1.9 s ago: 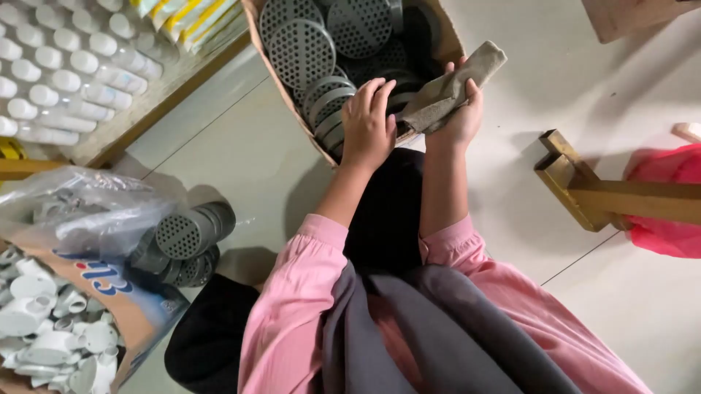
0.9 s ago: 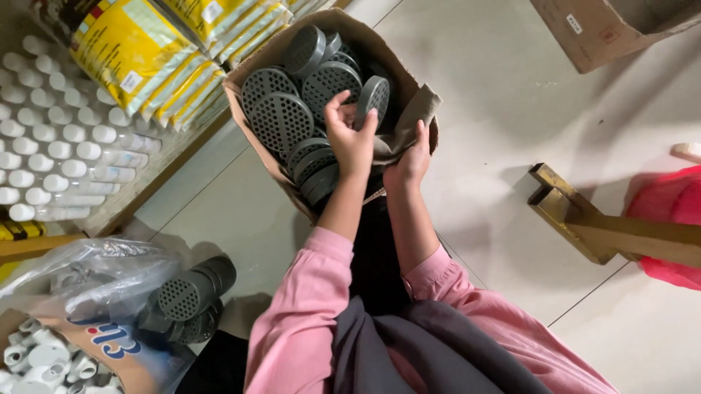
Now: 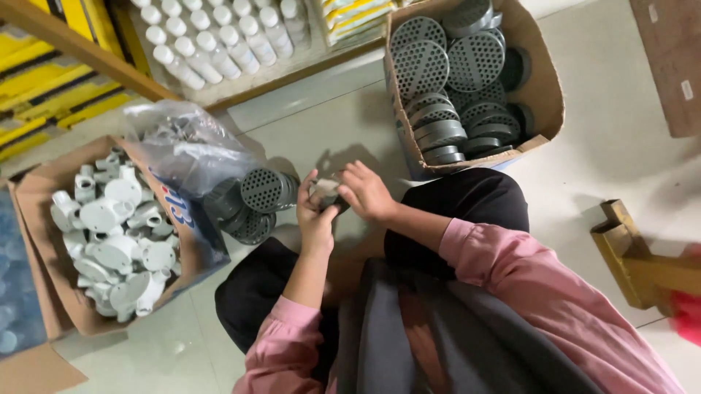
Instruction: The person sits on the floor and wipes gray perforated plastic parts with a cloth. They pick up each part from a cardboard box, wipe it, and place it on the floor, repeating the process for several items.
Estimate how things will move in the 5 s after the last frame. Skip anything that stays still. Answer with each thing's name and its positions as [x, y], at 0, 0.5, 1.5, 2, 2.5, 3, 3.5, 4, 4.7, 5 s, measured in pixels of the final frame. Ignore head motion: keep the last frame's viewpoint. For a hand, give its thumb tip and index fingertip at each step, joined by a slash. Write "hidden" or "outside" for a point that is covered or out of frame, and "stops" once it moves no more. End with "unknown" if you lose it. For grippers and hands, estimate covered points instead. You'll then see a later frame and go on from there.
beige cloth: [326, 189] [362, 161] [347, 161] [340, 164] [341, 168] [342, 163] [349, 159] [351, 164] [360, 149] [357, 167]
gray perforated plastic disc: [329, 199] [351, 196] [335, 191] [341, 199] [346, 200] [341, 197] [337, 189] [330, 185] [346, 175] [331, 166]
left hand: [340, 206]/[314, 174] [351, 201]/[338, 186] [332, 183]/[332, 187] [333, 177]/[336, 193] [340, 179]/[346, 186] [321, 176]/[336, 177] [318, 178]/[327, 179] [309, 186]/[320, 182] [333, 184]/[331, 180] [333, 182]/[322, 184]
right hand: [337, 189]/[338, 184] [367, 162]/[365, 159] [355, 169]/[343, 164] [349, 169]/[349, 178] [347, 173]/[351, 179] [347, 171]/[345, 172] [351, 169]/[343, 166] [349, 171]/[344, 157] [357, 155]/[354, 145] [354, 160]/[352, 153]

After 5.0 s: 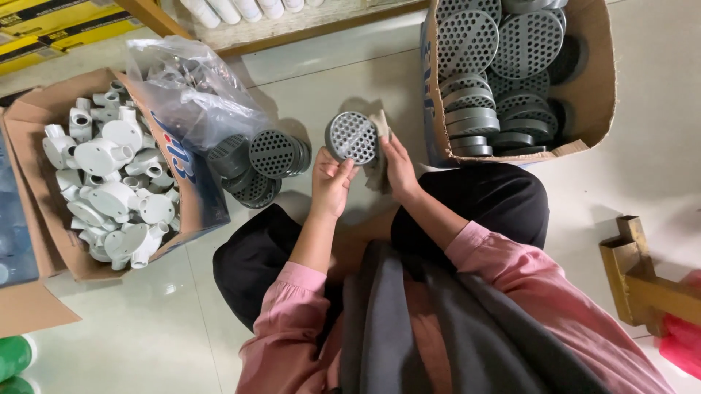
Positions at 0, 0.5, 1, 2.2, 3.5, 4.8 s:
beige cloth: [379, 142] [392, 129] [355, 130] [392, 133] [382, 178] [354, 161]
gray perforated plastic disc: [353, 138] [339, 140] [356, 153] [370, 149] [353, 152] [345, 167]
left hand: [353, 155]/[340, 155] [348, 155]/[338, 163] [350, 158]/[359, 144] [343, 155]/[350, 154] [367, 159]/[356, 129] [325, 144]/[336, 137]
right hand: [378, 134]/[376, 125] [393, 135]/[387, 127] [368, 149]/[355, 128] [400, 122]/[392, 122] [375, 166]/[358, 149] [366, 172]/[357, 159]

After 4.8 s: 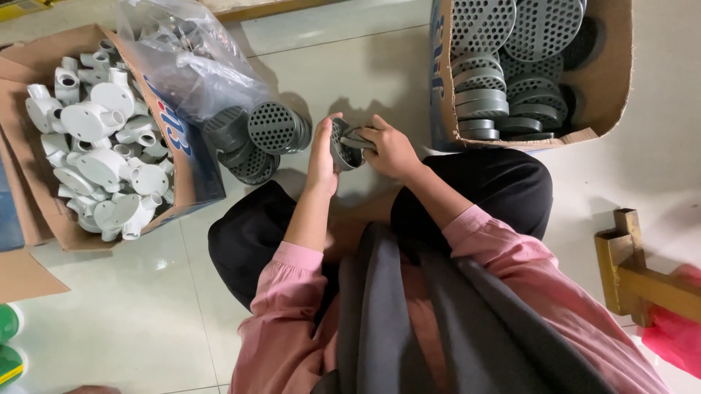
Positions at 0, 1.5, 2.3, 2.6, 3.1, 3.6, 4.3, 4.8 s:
beige cloth: [356, 139] [347, 155] [383, 139] [373, 140] [371, 143] [373, 143] [372, 144] [423, 136]
gray perforated plastic disc: [346, 144] [343, 144] [288, 140] [264, 121] [271, 123] [260, 127] hidden hidden
gray perforated plastic disc: hidden hidden hidden hidden hidden hidden [329, 179] [363, 176]
left hand: [326, 119]/[338, 113] [328, 120]/[344, 115] [309, 132]/[282, 116] [290, 122]/[247, 98] [302, 124]/[252, 95] [289, 124]/[246, 100] [296, 126]/[262, 108] [363, 179]/[366, 165]
right hand: [368, 151]/[359, 137] [354, 159]/[345, 149] [389, 151]/[390, 136] [385, 151]/[394, 149] [380, 153]/[389, 152] [380, 154]/[388, 152] [380, 154]/[383, 151] [378, 172]/[375, 164]

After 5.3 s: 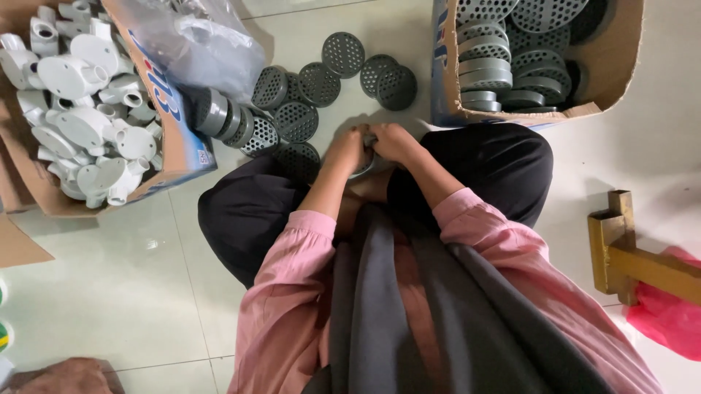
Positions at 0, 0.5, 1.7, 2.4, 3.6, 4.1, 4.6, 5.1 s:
beige cloth: [493, 94] [587, 78] [630, 100] [491, 46] [382, 90] [403, 95] [391, 90] [385, 90]
gray perforated plastic disc: hidden hidden hidden [440, 77] [375, 131] [382, 116] [362, 118] [353, 116]
left hand: [364, 151]/[367, 127] [426, 116]/[432, 102] [577, 66]/[576, 66] [447, 100]/[413, 27] [356, 95]/[373, 111] [360, 111]/[364, 112] [334, 107]/[331, 104] [320, 109]/[321, 103]
right hand: [374, 143]/[373, 138] [631, 58]/[618, 39] [637, 99]/[642, 90] [489, 66]/[479, 55] [392, 95]/[378, 100] [404, 92]/[396, 90] [388, 96]/[389, 83] [381, 100]/[380, 82]

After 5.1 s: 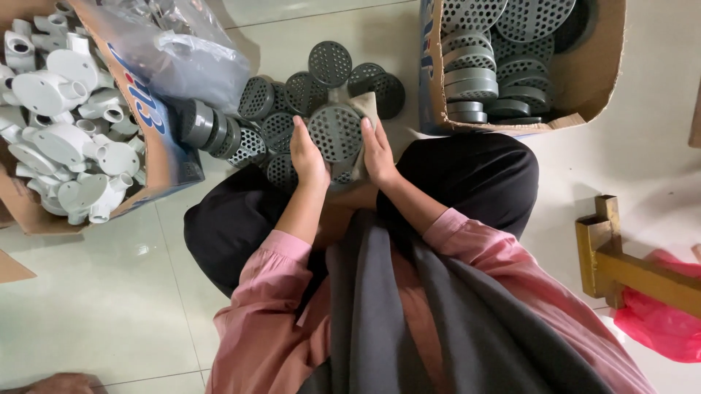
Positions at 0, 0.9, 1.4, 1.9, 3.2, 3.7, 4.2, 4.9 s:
beige cloth: [365, 109] [337, 140] [346, 114] [354, 121] [375, 87] [344, 117] [394, 90] [384, 106]
gray perforated plastic disc: [335, 134] [329, 131] [337, 140] [338, 127] [344, 130] [357, 144] [355, 115] [328, 117]
left hand: [302, 128]/[304, 120] [301, 115]/[317, 96] [310, 111]/[341, 99] [346, 124]/[329, 95] [314, 113]/[339, 102] [339, 119]/[353, 123] [331, 116]/[340, 99] [308, 119]/[299, 98]
right hand: [361, 120]/[360, 101] [332, 162]/[346, 148] [346, 138]/[342, 123] [351, 138]/[358, 142] [371, 115]/[360, 95] [347, 125]/[345, 110] [404, 94]/[393, 90] [402, 94]/[393, 90]

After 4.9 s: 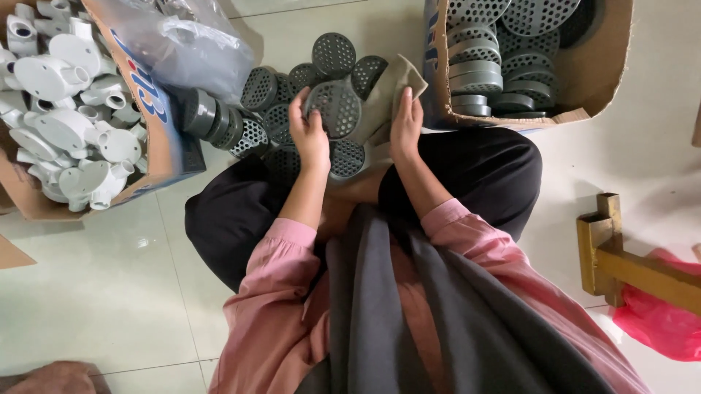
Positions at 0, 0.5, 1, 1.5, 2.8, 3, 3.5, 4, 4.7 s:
beige cloth: [389, 98] [397, 95] [591, 72] [615, 103] [385, 110] [357, 109] [362, 109] [359, 104] [360, 100]
gray perforated plastic disc: [333, 108] [346, 112] [369, 118] [440, 103] hidden hidden hidden hidden hidden
gray perforated plastic disc: hidden hidden hidden hidden [366, 119] [350, 139] [355, 147] [353, 142] [352, 139]
left hand: [313, 109]/[304, 88] [352, 114]/[355, 112] [368, 141]/[367, 111] [575, 67]/[609, 52] [386, 113]/[382, 108] [353, 134]/[349, 125] [367, 136]/[354, 135] [353, 112]/[349, 120] [363, 106]/[355, 124]
right hand: [408, 87]/[398, 83] [419, 88]/[413, 81] [622, 71]/[615, 53] [629, 106]/[616, 104] [380, 136]/[373, 90] [351, 119]/[347, 112] [358, 106]/[361, 118] [350, 112]/[352, 108] [362, 105]/[359, 95]

